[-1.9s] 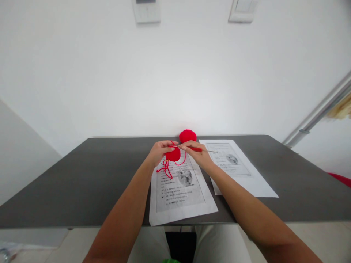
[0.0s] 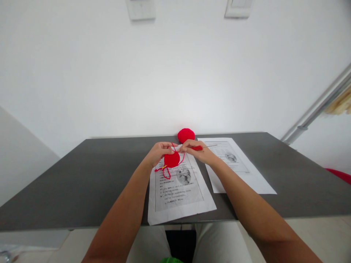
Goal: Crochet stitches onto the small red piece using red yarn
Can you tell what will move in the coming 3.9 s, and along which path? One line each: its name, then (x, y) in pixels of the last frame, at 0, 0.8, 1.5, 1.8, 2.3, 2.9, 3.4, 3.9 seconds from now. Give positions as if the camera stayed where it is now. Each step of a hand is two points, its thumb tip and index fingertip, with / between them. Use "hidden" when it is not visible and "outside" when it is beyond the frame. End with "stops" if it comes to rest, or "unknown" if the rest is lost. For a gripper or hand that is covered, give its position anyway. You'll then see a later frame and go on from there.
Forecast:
red-handled crochet hook: (197, 148) (191, 155) (186, 159) (188, 157) (189, 154) (191, 149) (195, 144) (191, 150)
left hand: (175, 153)/(178, 147) (177, 147)/(177, 141) (178, 146)/(176, 140) (177, 148)/(177, 140) (172, 149)/(175, 141) (172, 150)/(175, 145) (174, 151)/(175, 146) (175, 158)/(178, 152)

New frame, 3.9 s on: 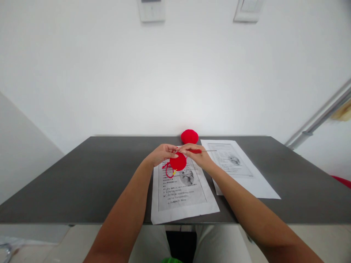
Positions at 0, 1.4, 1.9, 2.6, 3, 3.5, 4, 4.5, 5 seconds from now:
small red crochet piece: (178, 161) (177, 156) (177, 155) (174, 158) (170, 155) (166, 155) stops
red-handled crochet hook: (195, 151) (193, 156) (191, 157) (194, 152) (195, 154) (197, 148) stops
left hand: (179, 158)/(182, 153) (183, 149)/(182, 141) (184, 149)/(186, 144) (181, 152)/(183, 147) (178, 149)/(179, 141) (175, 151)/(178, 146) (172, 153)/(178, 148) stops

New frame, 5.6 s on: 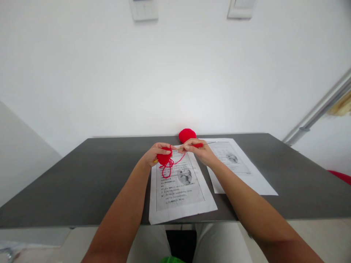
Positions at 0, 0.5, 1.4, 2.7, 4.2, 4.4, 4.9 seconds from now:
small red crochet piece: (164, 156) (167, 157) (173, 153) stops
red-handled crochet hook: (197, 145) (196, 146) (194, 150) (198, 147) (192, 154) (193, 151) (194, 149)
left hand: (171, 153)/(174, 149) (174, 152)/(173, 149) (178, 151)/(180, 143) (177, 151)/(178, 147) (177, 149)/(176, 146) stops

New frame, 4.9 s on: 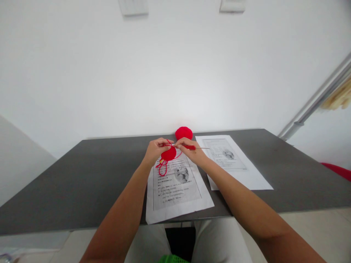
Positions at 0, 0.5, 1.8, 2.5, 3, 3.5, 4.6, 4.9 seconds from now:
small red crochet piece: (169, 153) (171, 151) (172, 151) (169, 152) (169, 154) (168, 157) (174, 150) (175, 148)
red-handled crochet hook: (190, 147) (188, 153) (186, 156) (188, 149) (192, 141) (190, 145) (190, 144) (189, 149)
left hand: (172, 147)/(171, 146) (173, 145)/(173, 140) (174, 145)/(173, 139) (169, 147)/(172, 146) (171, 149)/(172, 147) (171, 153)/(169, 151) (174, 147)/(177, 143) (177, 142)/(178, 140)

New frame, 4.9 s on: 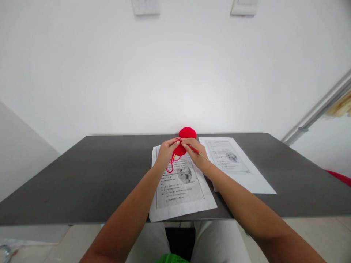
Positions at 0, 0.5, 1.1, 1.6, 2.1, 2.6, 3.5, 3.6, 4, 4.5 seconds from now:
small red crochet piece: (180, 148) (179, 150) (174, 152) (172, 152) (167, 151) (164, 154) (164, 158) stops
left hand: (182, 142)/(183, 141) (180, 147)/(184, 142) (181, 147)/(183, 142) (179, 147)/(182, 142) (174, 146)/(177, 142) (172, 151)/(175, 149) (171, 157)/(175, 154) (171, 156)/(174, 154) (173, 159)/(175, 157) (173, 159)/(174, 158)
right hand: (184, 145)/(180, 145) (183, 144)/(181, 142) (183, 142)/(184, 145) (185, 141)/(184, 143) (185, 142)/(183, 144) (183, 145)/(182, 147) (183, 150)/(183, 151) (183, 152)/(183, 153) stops

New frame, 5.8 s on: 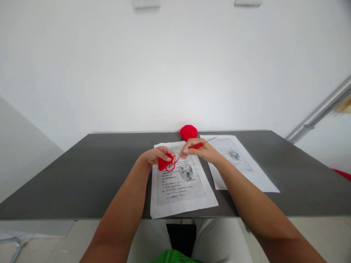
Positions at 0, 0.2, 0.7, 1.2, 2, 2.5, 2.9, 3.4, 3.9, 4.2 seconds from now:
small red crochet piece: (165, 162) (165, 162) (165, 158) (167, 154) (163, 156) (167, 158) (170, 152) (174, 150) (176, 151) (179, 150)
left hand: (171, 162)/(172, 162) (171, 162)/(172, 162) (170, 156)/(171, 157) (174, 150)/(173, 151) (171, 151)/(168, 155) (173, 157)/(172, 159) (176, 147)/(177, 147) (181, 149)/(181, 146) (181, 150)/(183, 146) (183, 148)/(184, 147)
right hand: (183, 152)/(184, 154) (183, 151)/(183, 152) (183, 146)/(184, 148) (185, 141)/(184, 143) (184, 149)/(184, 150) (187, 144)/(187, 147) (186, 140)/(186, 142) (183, 145)/(180, 143) stops

